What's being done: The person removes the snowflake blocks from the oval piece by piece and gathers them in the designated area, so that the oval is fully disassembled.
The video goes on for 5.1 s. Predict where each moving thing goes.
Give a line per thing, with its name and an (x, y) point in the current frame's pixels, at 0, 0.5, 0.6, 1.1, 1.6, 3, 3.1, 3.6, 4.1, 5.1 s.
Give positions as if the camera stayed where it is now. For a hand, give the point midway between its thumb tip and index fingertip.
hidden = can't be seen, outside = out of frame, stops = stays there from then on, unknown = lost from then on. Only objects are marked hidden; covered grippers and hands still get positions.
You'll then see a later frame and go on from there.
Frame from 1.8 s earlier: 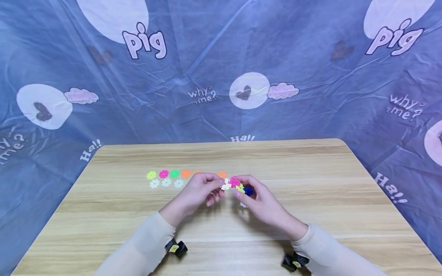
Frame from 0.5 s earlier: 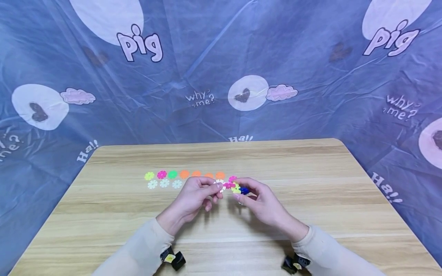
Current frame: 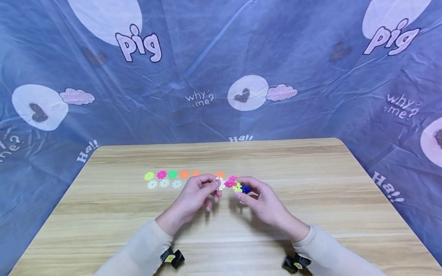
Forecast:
white snowflake block: (221, 184) (221, 187) (223, 188) (229, 190) (231, 193) (229, 196) stops
pink snowflake block: (230, 184) (234, 184) (234, 184) (236, 185) (236, 185) (227, 188) (226, 188) (223, 189) (221, 189) (211, 190)
yellow snowflake block: (238, 187) (242, 187) (242, 187) (244, 188) (244, 188) (234, 191) (234, 191) (232, 190) stops
left hand: (226, 187) (225, 188) (226, 189) (230, 191) (232, 194) (228, 192) (226, 193) (225, 194) (229, 193) (216, 193)

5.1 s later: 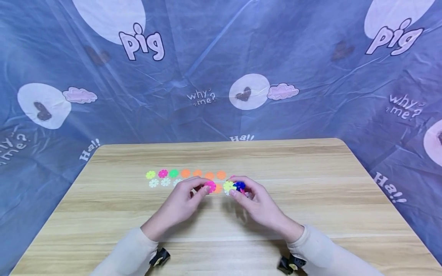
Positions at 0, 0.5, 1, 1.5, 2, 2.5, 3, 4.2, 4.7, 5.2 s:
pink snowflake block: (211, 186) (200, 189) (190, 196) (183, 197) (182, 196) hidden hidden hidden hidden hidden
yellow snowflake block: (229, 186) (229, 187) (228, 187) (229, 187) (228, 185) (226, 184) (222, 185) (212, 191) (210, 190) (208, 190)
blue snowflake block: (240, 186) (240, 186) (239, 186) (240, 187) (239, 185) (237, 184) (233, 184) (219, 188) stops
pink snowflake block: (243, 192) (243, 192) (243, 192) (243, 193) (242, 191) (240, 190) (236, 189) (227, 191) stops
left hand: (216, 189) (202, 191) (190, 195) (184, 197) (181, 196) (197, 193) (217, 190) (218, 192) (216, 193) (212, 189)

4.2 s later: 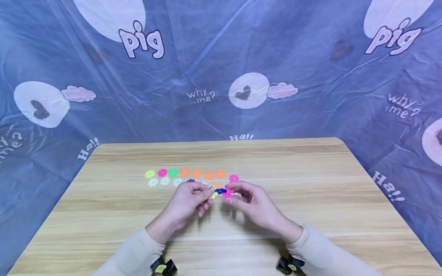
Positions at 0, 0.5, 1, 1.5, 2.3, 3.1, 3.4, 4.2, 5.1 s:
yellow snowflake block: (213, 193) (211, 192) (209, 192) (203, 191) (198, 194) (197, 197) (197, 197) hidden hidden
left hand: (219, 194) (217, 195) (213, 192) (206, 193) (199, 194) (197, 197) (200, 194) (214, 192) (221, 195)

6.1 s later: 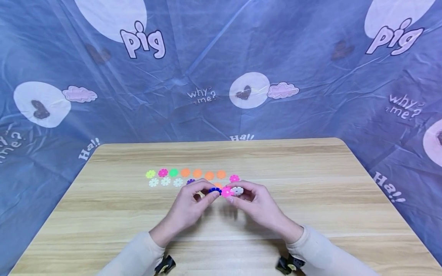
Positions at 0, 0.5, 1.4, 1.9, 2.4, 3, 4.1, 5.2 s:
blue snowflake block: (215, 191) (215, 197) (215, 200) (215, 199) (218, 202) stops
right hand: (231, 196) (234, 196) (234, 196) (233, 195) (232, 195) (234, 198) (236, 201) (245, 195)

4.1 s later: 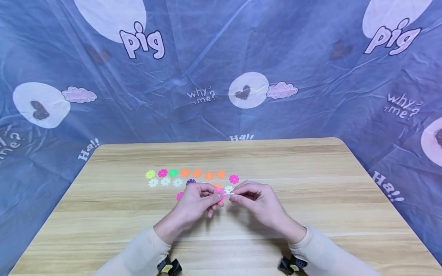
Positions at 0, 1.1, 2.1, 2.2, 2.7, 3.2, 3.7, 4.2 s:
pink snowflake block: (220, 195) (220, 193) (228, 203) stops
white snowflake block: (233, 194) (238, 193) (246, 190) (247, 189) (249, 186) (248, 185) (247, 186) (245, 187)
left hand: (227, 199) (224, 195) (233, 206) (234, 206) (234, 208) stops
right hand: (235, 199) (244, 193) (252, 190) (254, 190) (255, 187) (254, 186) (253, 190) (251, 190)

